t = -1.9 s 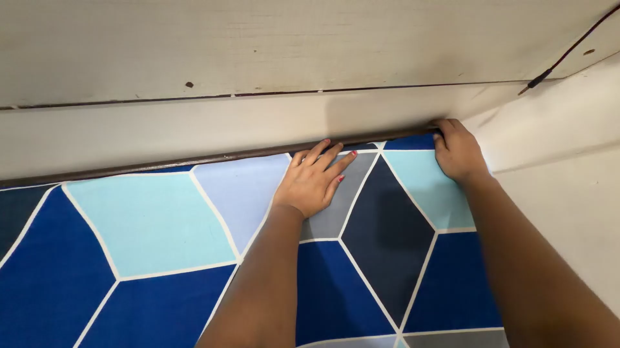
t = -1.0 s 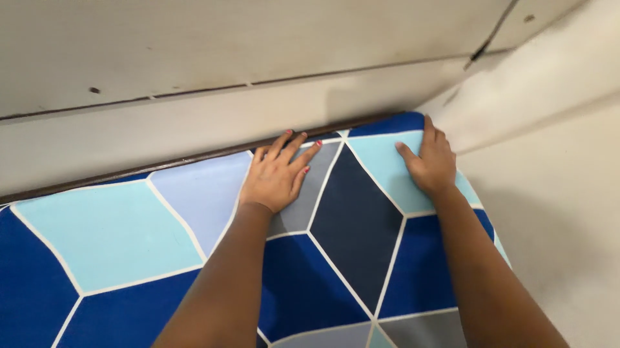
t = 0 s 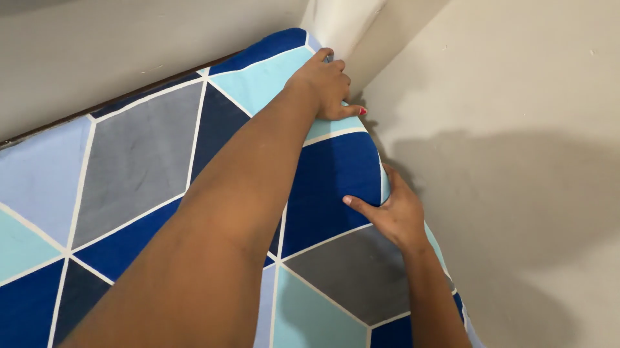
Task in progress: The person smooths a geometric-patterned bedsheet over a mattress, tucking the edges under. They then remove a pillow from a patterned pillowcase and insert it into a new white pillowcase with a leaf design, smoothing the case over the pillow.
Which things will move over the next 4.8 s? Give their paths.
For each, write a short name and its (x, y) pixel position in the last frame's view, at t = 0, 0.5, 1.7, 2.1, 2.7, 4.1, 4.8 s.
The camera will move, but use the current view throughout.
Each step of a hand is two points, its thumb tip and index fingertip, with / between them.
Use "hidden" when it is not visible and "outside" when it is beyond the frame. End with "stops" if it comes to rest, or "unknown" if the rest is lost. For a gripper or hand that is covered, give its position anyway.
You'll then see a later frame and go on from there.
blue geometric-patterned bedsheet: (242, 217) (245, 218) (260, 213) (257, 220) (229, 253) (270, 332) (265, 334)
left hand: (363, 112)/(337, 101) (367, 116)/(329, 108) (339, 91)/(310, 84) (338, 79)/(330, 54) (383, 253)/(393, 203) (374, 251)/(393, 200) (376, 253)/(393, 201)
right hand: (342, 199)/(379, 166) (364, 186)/(378, 175) (380, 179)/(378, 192) (389, 175)/(391, 179) (413, 186)/(418, 191) (476, 337)/(527, 327) (479, 341)/(531, 332)

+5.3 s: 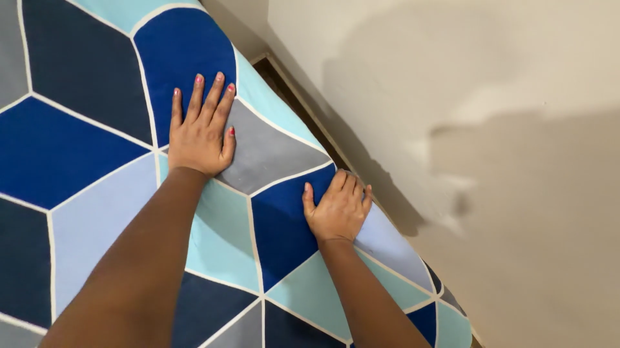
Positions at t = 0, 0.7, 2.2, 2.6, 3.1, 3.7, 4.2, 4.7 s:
blue geometric-patterned bedsheet: (170, 198) (159, 214) (231, 227) (242, 229) (276, 243) (271, 241) (254, 246) (227, 263)
left hand: (230, 131)/(232, 86) (327, 196)/(315, 170) (356, 251)/(359, 241) (360, 248)/(338, 242) (372, 249)/(363, 240) (367, 252)/(352, 241) (351, 248)/(364, 227) (307, 227)/(301, 198)
right hand: (309, 185)/(340, 177) (330, 225)/(360, 192) (350, 276)/(368, 254) (364, 263)/(357, 252) (376, 292)/(380, 281) (369, 270)/(362, 273) (372, 259)/(379, 244) (356, 250)/(368, 228)

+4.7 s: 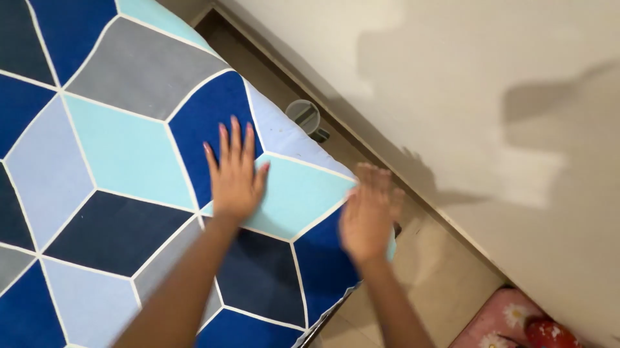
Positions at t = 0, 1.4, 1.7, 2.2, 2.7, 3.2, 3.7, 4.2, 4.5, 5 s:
blue geometric-patterned bedsheet: (155, 193) (251, 198) (252, 192) (255, 198) (236, 195) (189, 195) (111, 224) (73, 195) (55, 178) outside
left hand: (269, 162)/(252, 127) (372, 251)/(369, 240) (372, 250)/(370, 246) (375, 243)/(382, 239) (393, 247)/(415, 245) (299, 213)/(305, 183) (173, 226)/(155, 202) (76, 212)/(48, 190) (44, 171)/(9, 153) (25, 151)/outside
right hand: (345, 188)/(360, 160) (335, 268)/(365, 257) (336, 267)/(365, 244) (343, 268)/(381, 258) (339, 252)/(367, 239) (341, 208)/(372, 184) (189, 198)/(192, 153) (144, 132)/(108, 98) (74, 123)/(44, 88) (1, 38)/outside

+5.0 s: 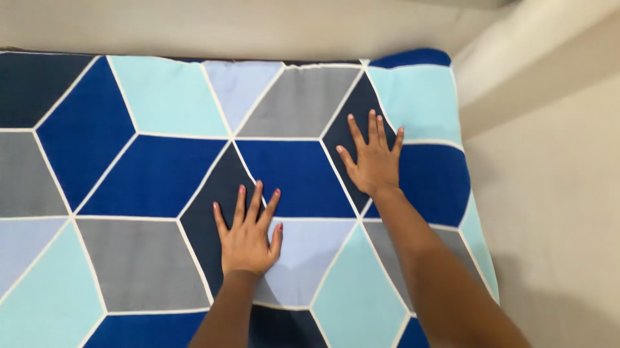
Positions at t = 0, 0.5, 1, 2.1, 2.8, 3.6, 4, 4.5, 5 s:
blue geometric-patterned bedsheet: (242, 203) (214, 186) (216, 169) (252, 145) (273, 140) (269, 144) (270, 142) (214, 148) (196, 156)
left hand: (276, 225)/(275, 190) (275, 226)/(276, 188) (277, 220)/(274, 187) (323, 97)/(328, 62) (322, 92)/(319, 61) (321, 90)/(315, 68) (321, 89)/(317, 67) (307, 85)/(301, 71) (263, 81)/(264, 72)
right hand: (341, 146)/(353, 116) (331, 109)/(337, 81) (334, 86)/(344, 58) (340, 77)/(353, 59) (359, 76)/(363, 66) (374, 75)/(369, 66) (344, 77)/(349, 62) (309, 79)/(319, 57) (308, 78)/(320, 58)

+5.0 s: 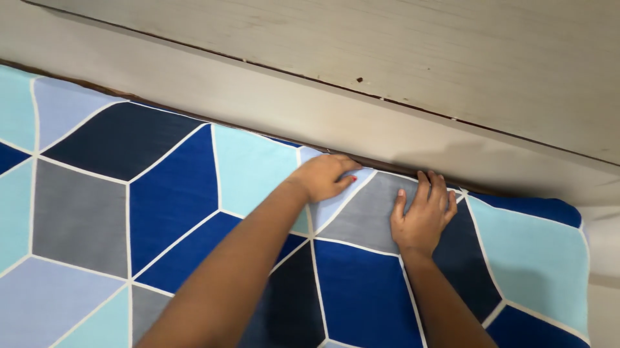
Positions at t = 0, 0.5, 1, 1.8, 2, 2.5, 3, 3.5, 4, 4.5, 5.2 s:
blue geometric-patterned bedsheet: (262, 242) (252, 235) (224, 235) (206, 231) (211, 229) (206, 231) (188, 232) (183, 230) (144, 239) (109, 247) (128, 239)
left hand: (352, 182)/(354, 168) (301, 169)/(301, 152) (272, 180)/(272, 146) (261, 171)/(264, 141) (262, 170)/(265, 141) (266, 170)/(266, 143) (250, 165)/(242, 135) (227, 147)/(225, 136) (213, 153)/(212, 128) (162, 175)/(154, 137) (158, 173)/(147, 131)
right hand: (402, 191)/(421, 174) (402, 191)/(422, 172) (403, 191)/(420, 170) (261, 170)/(271, 142) (262, 169)/(271, 144) (265, 169)/(272, 146) (264, 166)/(272, 146) (261, 164)/(269, 144) (262, 163)/(269, 142) (270, 163)/(275, 148) (256, 159)/(269, 140)

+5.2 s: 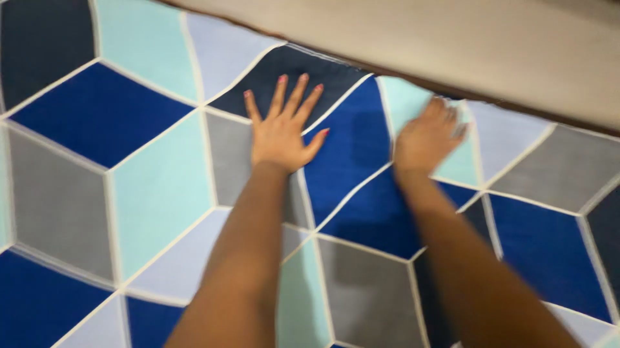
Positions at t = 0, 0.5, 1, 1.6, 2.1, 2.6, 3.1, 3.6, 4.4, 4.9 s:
blue geometric-patterned bedsheet: (286, 198) (264, 184) (216, 163) (208, 157) (207, 157) (141, 147) (122, 140) (104, 141) (51, 144) (31, 137)
left hand: (324, 130)/(317, 83) (319, 137)/(308, 83) (312, 130)/(300, 61) (279, 90)/(286, 59) (242, 76)/(248, 51) (199, 67)/(196, 31) (188, 64)/(178, 19) (178, 91)/(155, 48) (167, 177)/(147, 135) (168, 175)/(148, 135)
right hand: (413, 115)/(429, 94) (315, 86)/(329, 59) (313, 87)/(320, 68) (314, 84)/(320, 60) (291, 90)/(281, 51) (241, 80)/(243, 45) (230, 73)/(224, 26) (234, 70)/(230, 23) (126, 54)/(114, 5) (84, 46)/(102, 3)

